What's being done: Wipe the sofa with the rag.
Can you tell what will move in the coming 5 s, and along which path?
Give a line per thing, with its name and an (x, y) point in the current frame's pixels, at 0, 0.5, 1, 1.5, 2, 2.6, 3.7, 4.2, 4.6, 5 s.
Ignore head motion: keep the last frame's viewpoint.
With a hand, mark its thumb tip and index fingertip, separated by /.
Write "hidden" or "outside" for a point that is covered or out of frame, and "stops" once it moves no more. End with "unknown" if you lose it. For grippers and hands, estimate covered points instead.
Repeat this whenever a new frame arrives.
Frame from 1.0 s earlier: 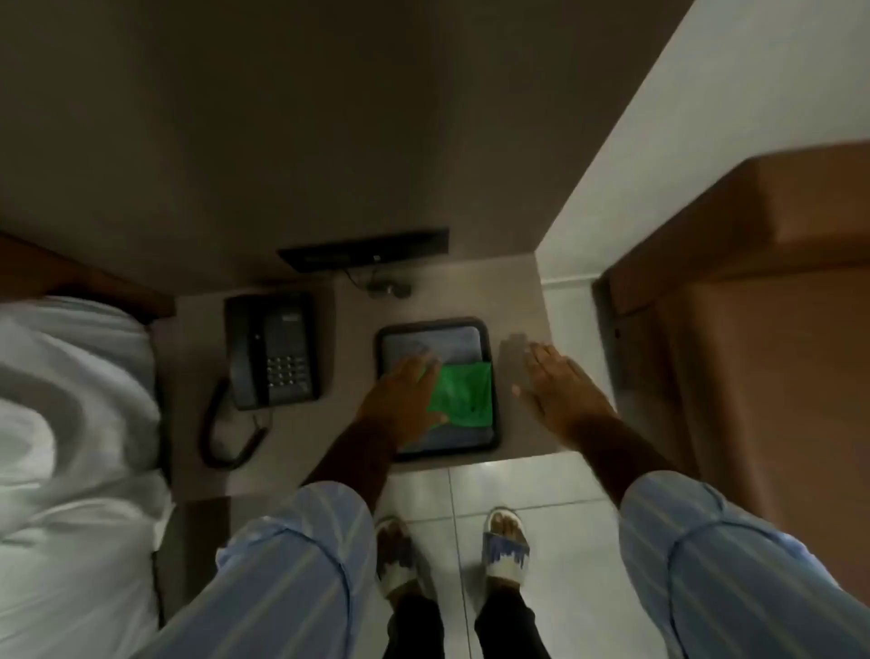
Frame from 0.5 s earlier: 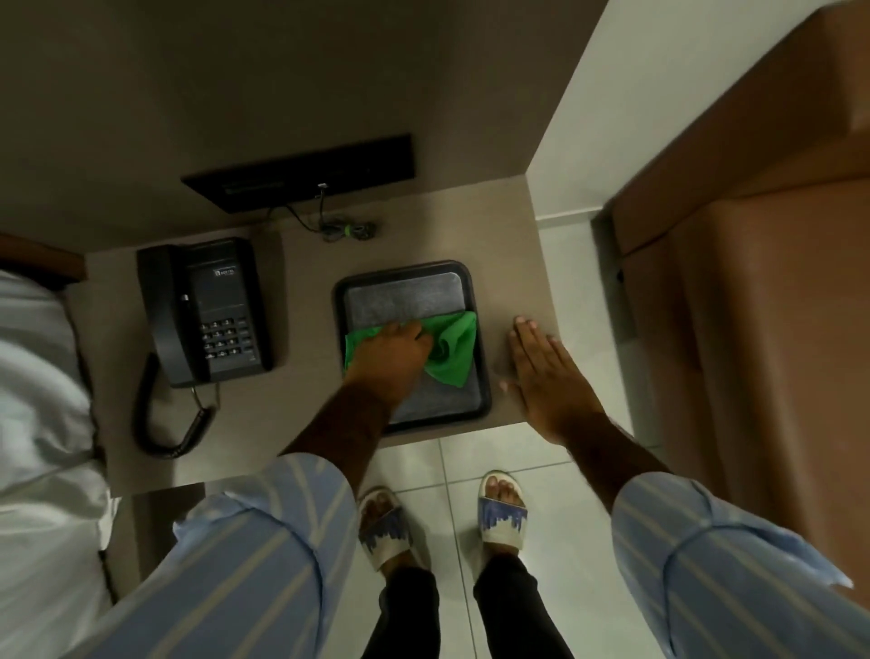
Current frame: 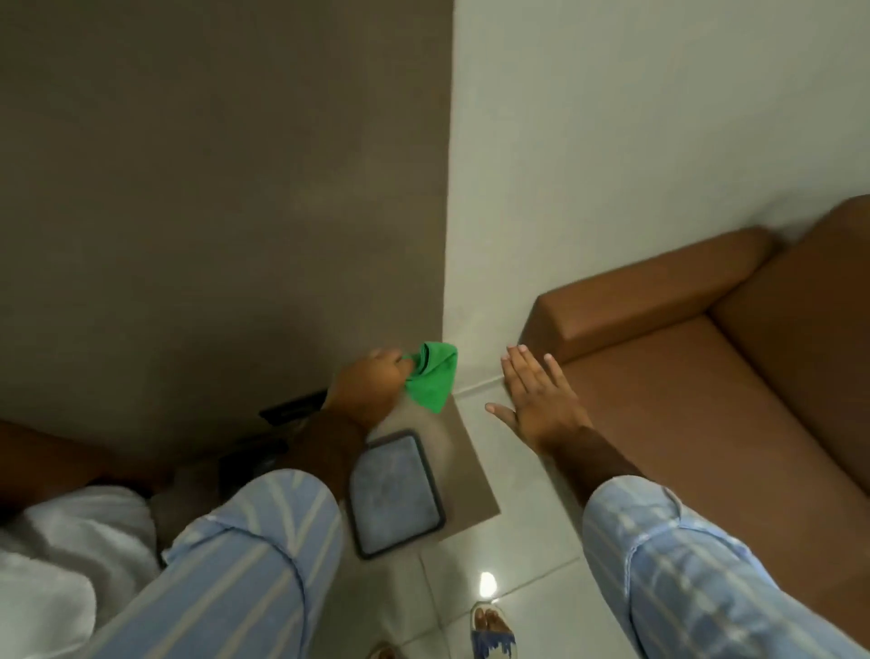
green cloth rag: (430, 375) outside outside outside outside outside outside outside outside outside
left hand: (392, 383)/(406, 363) (794, 329)/(829, 311) outside outside outside outside outside outside outside outside
right hand: (488, 397)/(510, 354) outside outside outside outside outside outside outside outside outside

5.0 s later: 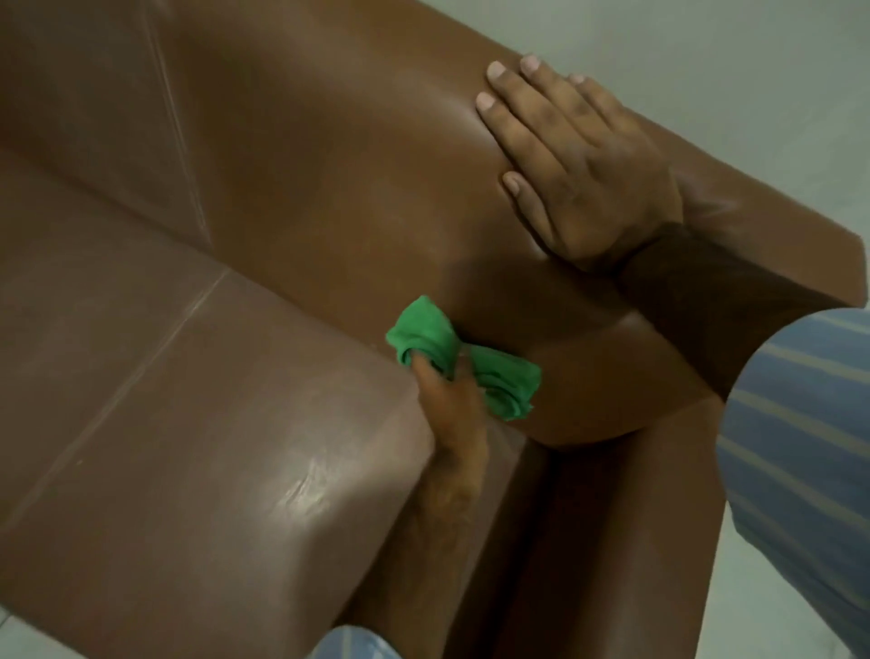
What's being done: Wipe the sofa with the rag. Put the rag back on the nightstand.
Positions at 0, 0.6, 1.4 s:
green cloth rag: (455, 356) outside hidden
left hand: (462, 351)/(434, 334) outside unknown
right hand: (507, 162)/(490, 76) (276, 156)/(288, 39) unknown

